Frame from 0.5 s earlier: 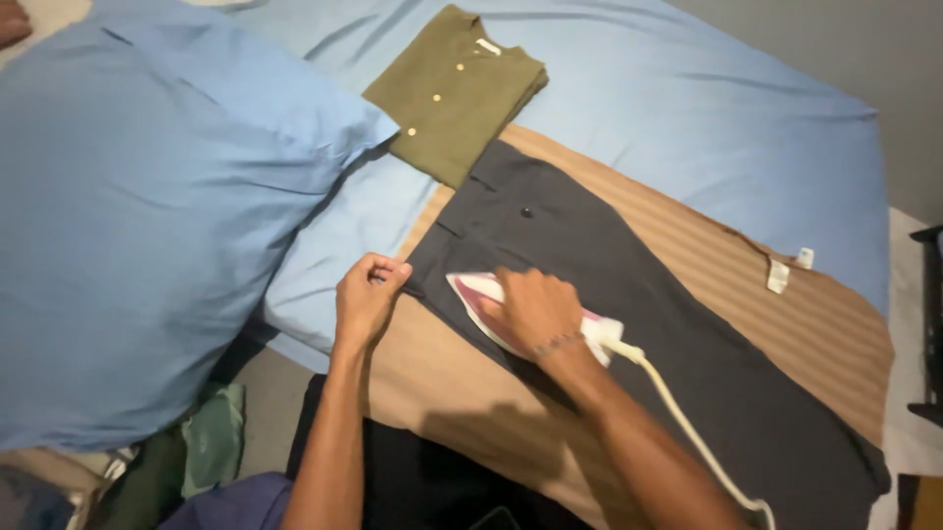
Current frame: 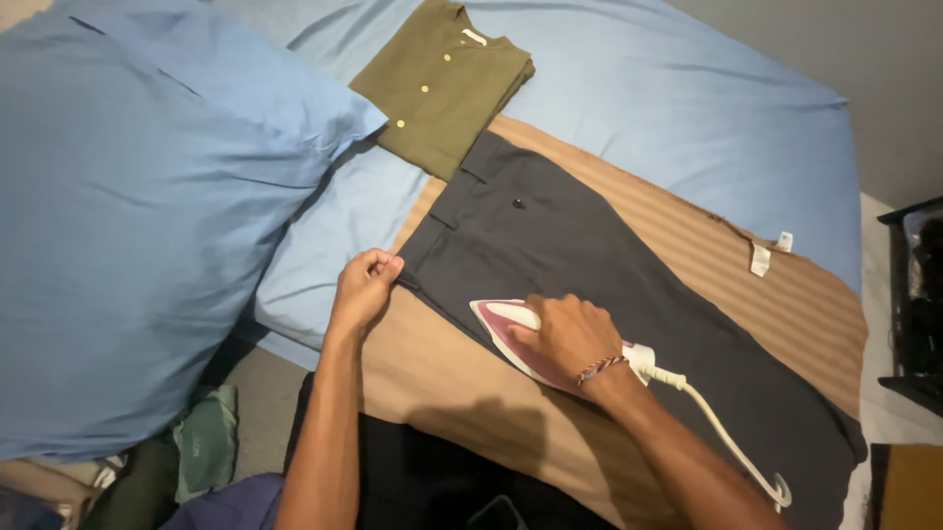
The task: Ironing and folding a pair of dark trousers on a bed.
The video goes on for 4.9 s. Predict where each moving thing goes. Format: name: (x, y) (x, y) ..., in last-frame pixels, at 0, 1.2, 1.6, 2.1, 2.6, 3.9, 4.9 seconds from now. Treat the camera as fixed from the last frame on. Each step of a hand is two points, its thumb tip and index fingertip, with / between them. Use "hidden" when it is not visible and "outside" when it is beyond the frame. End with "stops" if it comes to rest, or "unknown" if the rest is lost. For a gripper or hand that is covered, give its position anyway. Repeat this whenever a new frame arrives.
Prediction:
white and pink clothes iron: (554, 347) (460, 265) (580, 352) (543, 260) (542, 251) (584, 206) (677, 281)
left hand: (400, 261)/(398, 272) (386, 262)/(386, 266) (388, 258)/(385, 262) (477, 255)/(447, 216) (476, 258)/(443, 223) (528, 238)/(498, 201) (509, 237)/(493, 209)
right hand: (510, 331)/(526, 308) (417, 242)/(441, 235) (541, 333)/(563, 311) (509, 232)/(530, 220) (508, 231)/(525, 217) (556, 184)/(574, 176) (648, 256)/(661, 247)

